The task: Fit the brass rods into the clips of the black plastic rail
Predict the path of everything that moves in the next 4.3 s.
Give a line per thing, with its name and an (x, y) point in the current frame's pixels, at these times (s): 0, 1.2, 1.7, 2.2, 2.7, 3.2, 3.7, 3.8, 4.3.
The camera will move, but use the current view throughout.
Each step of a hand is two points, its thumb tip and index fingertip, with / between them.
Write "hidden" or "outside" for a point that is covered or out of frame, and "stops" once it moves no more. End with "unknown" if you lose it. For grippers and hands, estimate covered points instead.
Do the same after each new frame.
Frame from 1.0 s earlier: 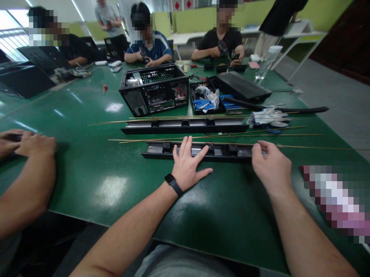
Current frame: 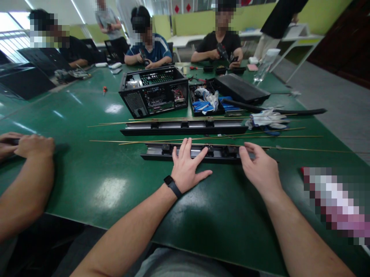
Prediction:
long thin brass rod: (220, 145) (216, 145) (211, 144) (202, 144) (200, 145) (198, 144) (192, 144) (192, 144) (187, 144)
right hand: (240, 147)/(241, 144) (245, 145)/(249, 144) (245, 145)/(247, 145) (242, 146)/(245, 144) (239, 147)/(242, 144) (242, 146)/(244, 144) (240, 146)/(242, 144) stops

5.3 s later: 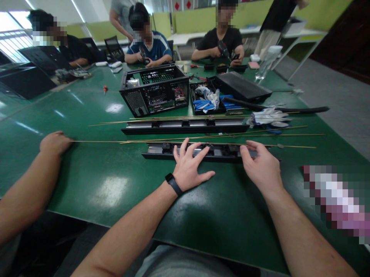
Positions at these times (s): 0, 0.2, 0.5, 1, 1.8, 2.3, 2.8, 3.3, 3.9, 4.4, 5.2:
long thin brass rod: (188, 143) (187, 143) (187, 144) (184, 144) (179, 145) (175, 145) (175, 145) (175, 144) (173, 144) (171, 143) (167, 143)

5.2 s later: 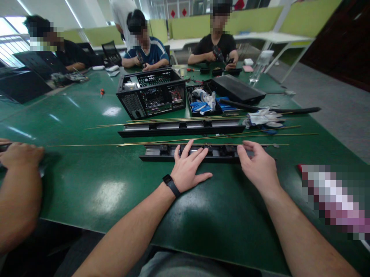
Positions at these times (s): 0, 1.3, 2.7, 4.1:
long thin brass rod: (164, 145) (158, 145) (154, 145) (155, 145)

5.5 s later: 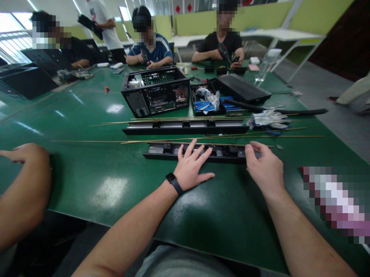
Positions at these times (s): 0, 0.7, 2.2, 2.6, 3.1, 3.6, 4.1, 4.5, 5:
long thin brass rod: (162, 142) (160, 143) (164, 143) (169, 143) (173, 143) (178, 143) (181, 143) (184, 143) (186, 143)
right hand: (246, 144)/(248, 143) (236, 147)/(239, 143) (249, 144)/(249, 144) (247, 144)/(248, 144) (249, 144)/(250, 144) (252, 143)/(252, 145) stops

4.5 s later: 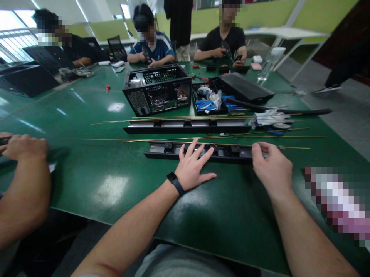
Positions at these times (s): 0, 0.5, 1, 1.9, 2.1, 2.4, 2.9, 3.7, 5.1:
long thin brass rod: (185, 142) (187, 143) (191, 143) (197, 143) (200, 143) (202, 143) (209, 143) (214, 144) (219, 145)

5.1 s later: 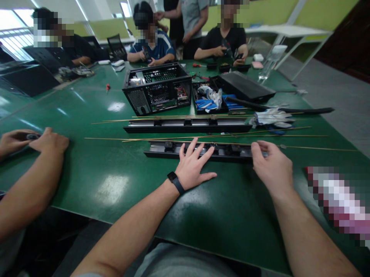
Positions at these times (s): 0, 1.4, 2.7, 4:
long thin brass rod: (220, 144) (228, 145) (228, 145) (219, 145)
right hand: (251, 142)/(253, 143) (253, 143)/(255, 143) (260, 143)/(259, 146) (256, 142)/(255, 147)

